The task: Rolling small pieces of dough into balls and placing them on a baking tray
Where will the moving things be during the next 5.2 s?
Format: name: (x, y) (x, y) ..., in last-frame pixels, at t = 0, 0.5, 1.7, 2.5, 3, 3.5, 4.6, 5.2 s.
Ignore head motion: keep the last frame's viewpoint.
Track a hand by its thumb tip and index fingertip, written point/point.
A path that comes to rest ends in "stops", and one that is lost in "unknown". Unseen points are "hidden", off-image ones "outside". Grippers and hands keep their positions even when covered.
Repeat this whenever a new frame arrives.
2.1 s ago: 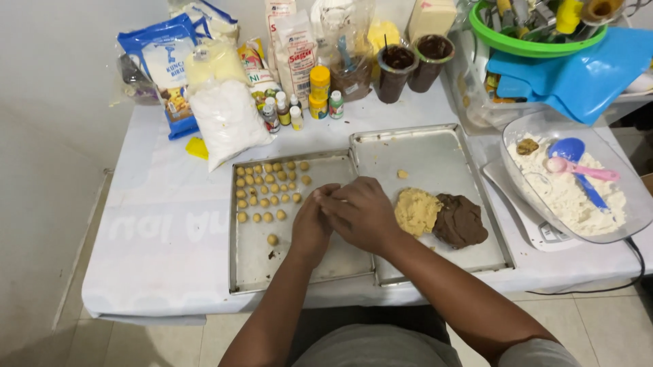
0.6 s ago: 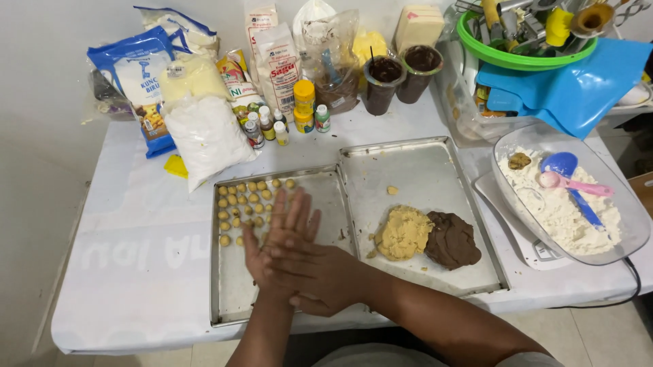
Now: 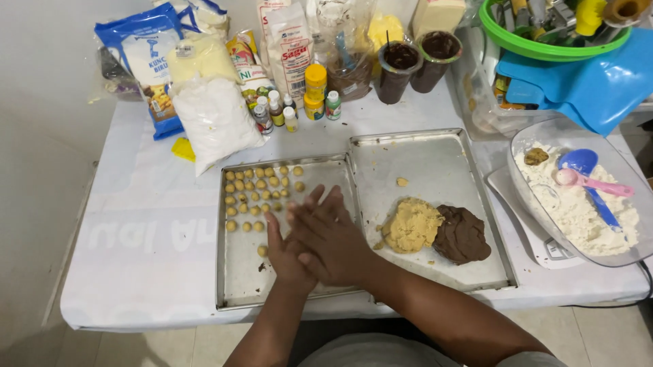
left hand: (260, 211)/(311, 185) (252, 215)/(300, 182) (180, 243)/(256, 208) outside/(389, 365) (349, 336)/(374, 322) outside/(404, 356) (350, 229)/(348, 203) (354, 238)/(354, 221)
right hand: (297, 260)/(284, 222) (294, 270)/(278, 242) (341, 230)/(329, 212) outside/(306, 336) (403, 244)/(353, 227) outside/(311, 317) (411, 182)/(405, 167) (402, 193)/(400, 189)

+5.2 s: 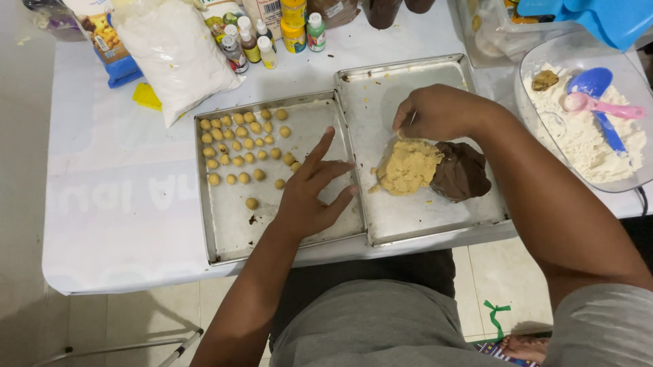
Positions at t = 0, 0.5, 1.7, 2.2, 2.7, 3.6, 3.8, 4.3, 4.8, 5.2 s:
left hand: (354, 184)/(354, 166) (346, 180)/(353, 172) (353, 187)/(363, 175) (351, 188)/(358, 180) (346, 172)/(353, 163) (281, 130)/(305, 134) (293, 129)/(314, 140) (305, 134)/(322, 146) (270, 125)/(293, 124) (244, 129)/(297, 102)
right hand: (404, 133)/(401, 129) (405, 150)/(394, 151) (421, 158)/(416, 153) (418, 155)/(412, 151) (394, 150)/(379, 140) (300, 154)/(298, 147) (311, 157)/(308, 151) (310, 158)/(314, 150) (301, 173)/(291, 143) (291, 206)/(276, 158)

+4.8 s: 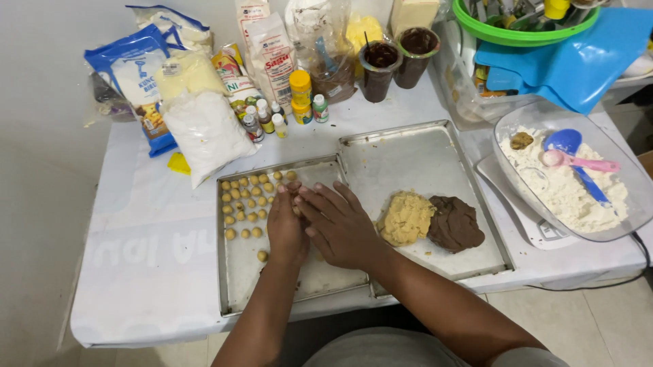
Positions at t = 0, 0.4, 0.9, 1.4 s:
left hand: (279, 188)/(299, 185) (256, 192)/(301, 169) (242, 201)/(284, 169) (236, 208)/(266, 172)
right hand: (304, 229)/(295, 203) (295, 259)/(282, 216) (298, 276)/(275, 249) (294, 272)/(274, 241)

